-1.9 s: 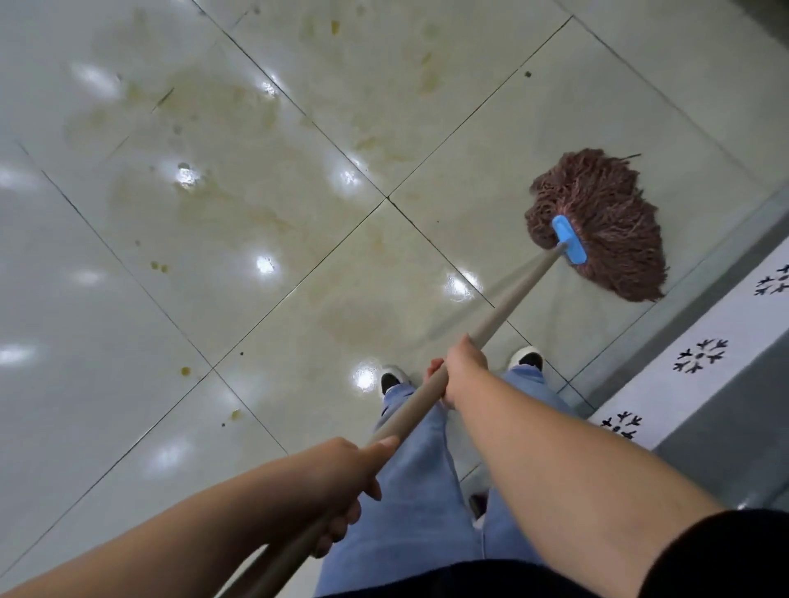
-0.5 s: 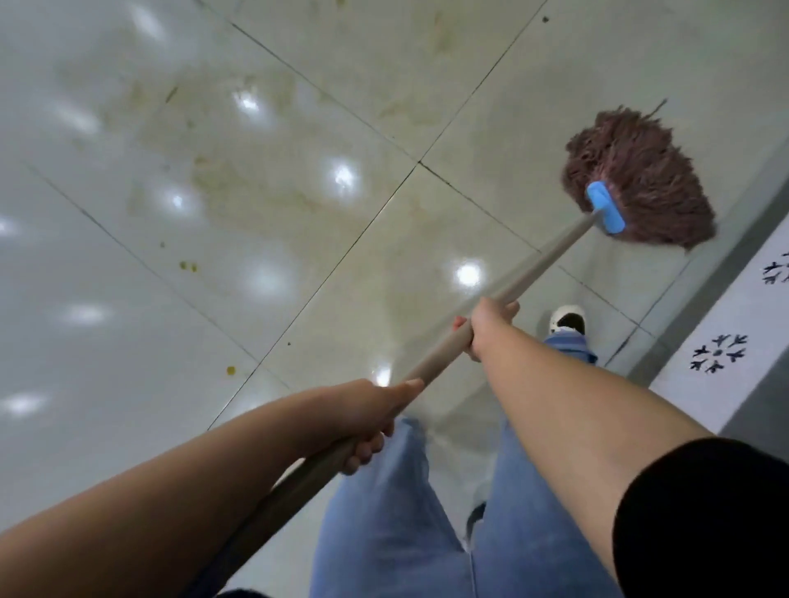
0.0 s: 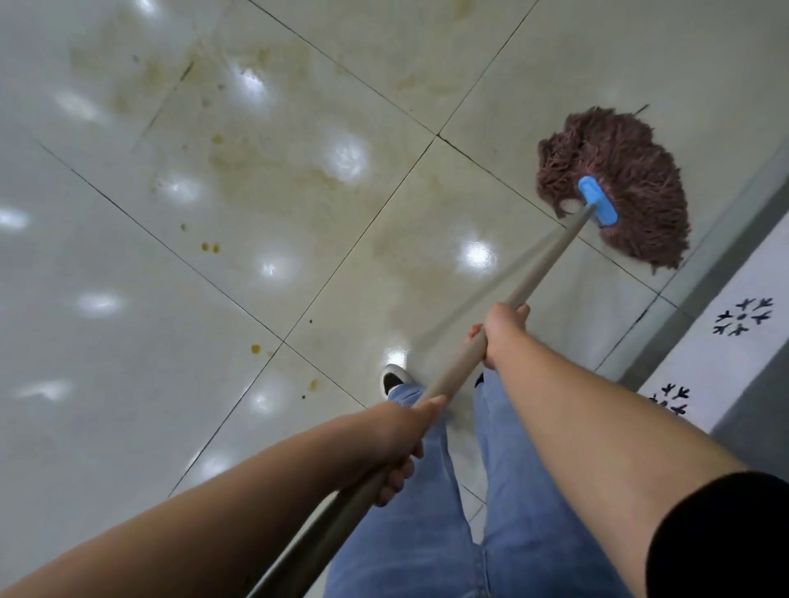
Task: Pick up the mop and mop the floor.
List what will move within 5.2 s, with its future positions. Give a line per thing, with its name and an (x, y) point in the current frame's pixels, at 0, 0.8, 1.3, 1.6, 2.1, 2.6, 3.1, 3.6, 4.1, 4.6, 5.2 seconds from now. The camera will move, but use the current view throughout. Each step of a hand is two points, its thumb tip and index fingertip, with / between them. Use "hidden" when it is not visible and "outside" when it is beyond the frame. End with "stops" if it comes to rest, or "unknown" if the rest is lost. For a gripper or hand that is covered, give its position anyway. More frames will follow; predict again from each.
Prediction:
brown string mop with long handle: (530, 284) (656, 220) (301, 479) (322, 488) (525, 369) (463, 459) outside outside outside outside outside
left hand: (448, 396)/(420, 455) (603, 293)/(574, 334) outside outside (482, 470)/(453, 515) (392, 579)/outside outside outside outside outside outside
right hand: (497, 315)/(508, 303) (613, 237)/(607, 240) (302, 454)/(282, 482) (329, 461)/(313, 483) (517, 357)/(521, 346) (448, 446)/(447, 437) outside outside (416, 586)/(410, 590) outside outside

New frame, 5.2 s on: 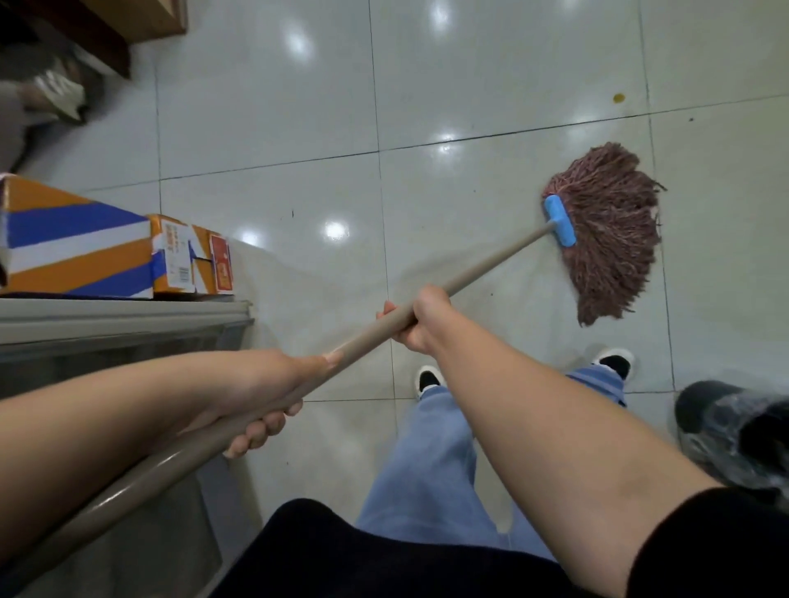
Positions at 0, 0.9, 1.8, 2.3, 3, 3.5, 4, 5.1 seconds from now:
brown string mop with long handle: (469, 276) outside outside outside outside outside outside outside
left hand: (345, 356)/(285, 414) outside outside unknown
right hand: (419, 291)/(408, 299) (748, 2)/(722, 15) outside unknown

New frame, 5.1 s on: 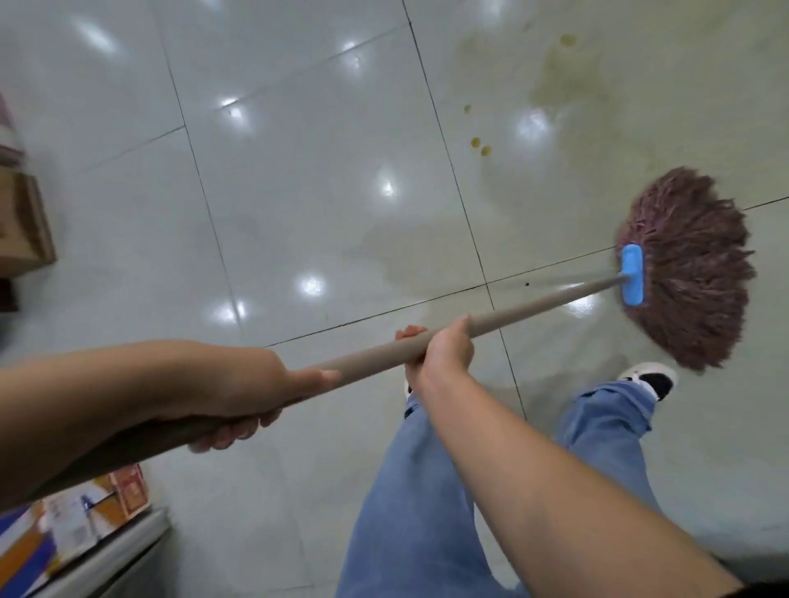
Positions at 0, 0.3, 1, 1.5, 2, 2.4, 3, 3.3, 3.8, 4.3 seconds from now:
brown string mop with long handle: (499, 318) (633, 288) outside outside outside outside outside outside outside outside
left hand: (340, 378)/(260, 415) (504, 328)/(431, 364) outside outside outside outside outside outside outside outside
right hand: (456, 311)/(435, 319) (573, 278)/(546, 288) outside outside outside outside outside outside outside outside

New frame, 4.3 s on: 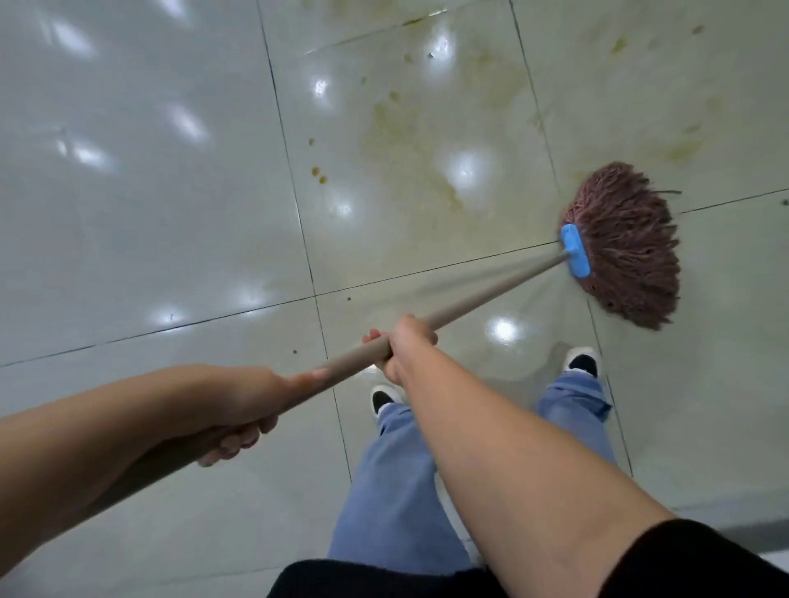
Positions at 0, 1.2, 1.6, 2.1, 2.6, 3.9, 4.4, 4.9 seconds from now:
brown string mop with long handle: (456, 309) (405, 274) (111, 314) (205, 361) (105, 443) outside outside outside
left hand: (331, 373)/(261, 420) (303, 312)/(254, 339) outside (105, 404)/(62, 427) outside outside outside outside
right hand: (405, 317)/(403, 322) (384, 291)/(381, 298) (91, 329)/(58, 328) (231, 365)/(258, 364) (134, 435)/(179, 425) outside outside outside

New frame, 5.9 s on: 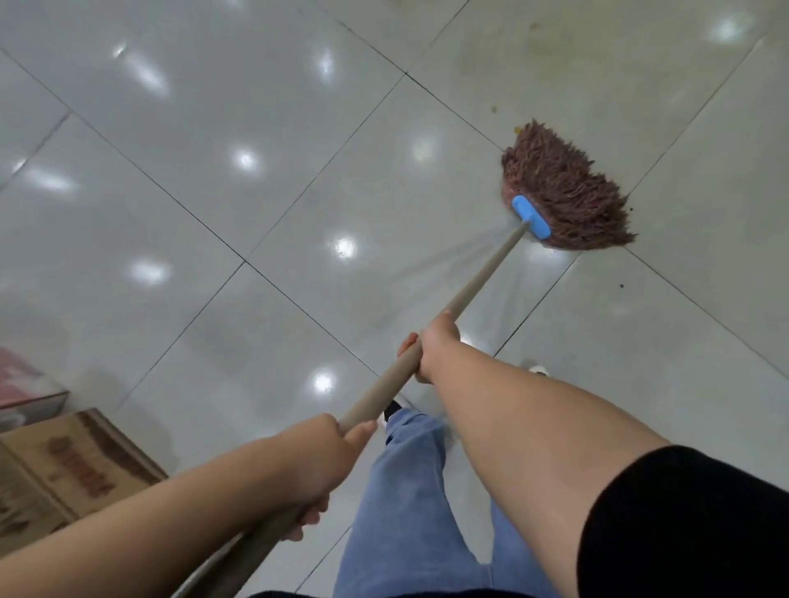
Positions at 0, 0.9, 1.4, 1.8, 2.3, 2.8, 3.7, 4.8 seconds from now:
brown string mop with long handle: (466, 295) outside (670, 54) (565, 167) (684, 63) outside outside outside
left hand: (371, 418)/(341, 460) (721, 20)/(712, 38) (608, 128)/(578, 149) (486, 258)/(447, 285) (625, 123)/(595, 141) outside outside outside
right hand: (434, 309)/(416, 322) (703, 27)/(700, 24) (605, 108)/(590, 115) (510, 211)/(496, 220) (625, 110)/(605, 118) outside (757, 95)/(762, 105) outside

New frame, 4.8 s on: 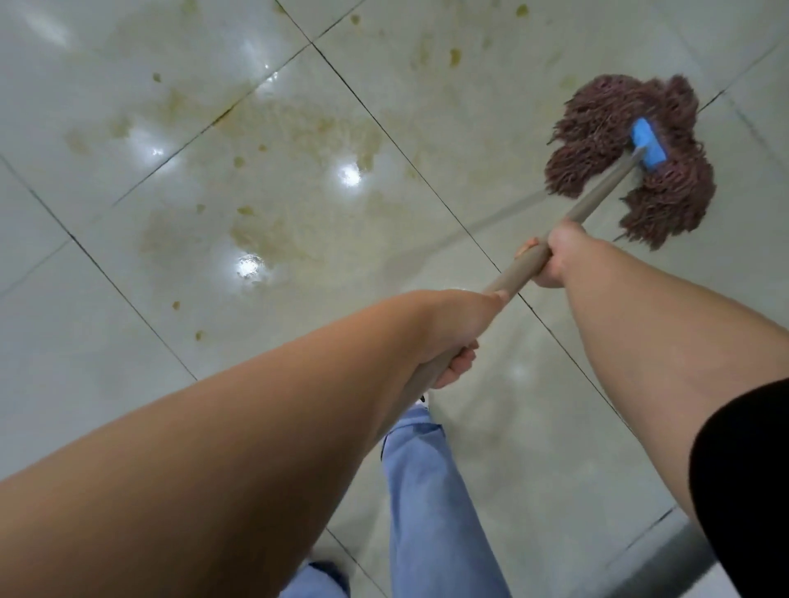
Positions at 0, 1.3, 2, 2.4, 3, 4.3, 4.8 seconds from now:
brown string mop with long handle: (587, 205) (430, 235) outside (354, 157) (207, 215) outside outside
left hand: (510, 295)/(476, 340) (267, 375)/(185, 463) (613, 43)/(579, 78) (181, 263)/(107, 330) outside (299, 16)/(225, 68) outside
right hand: (547, 231)/(540, 236) (398, 251)/(372, 275) (624, 56)/(613, 59) (345, 192)/(315, 205) (232, 242)/(190, 263) (425, 44)/(401, 52) (70, 175)/outside

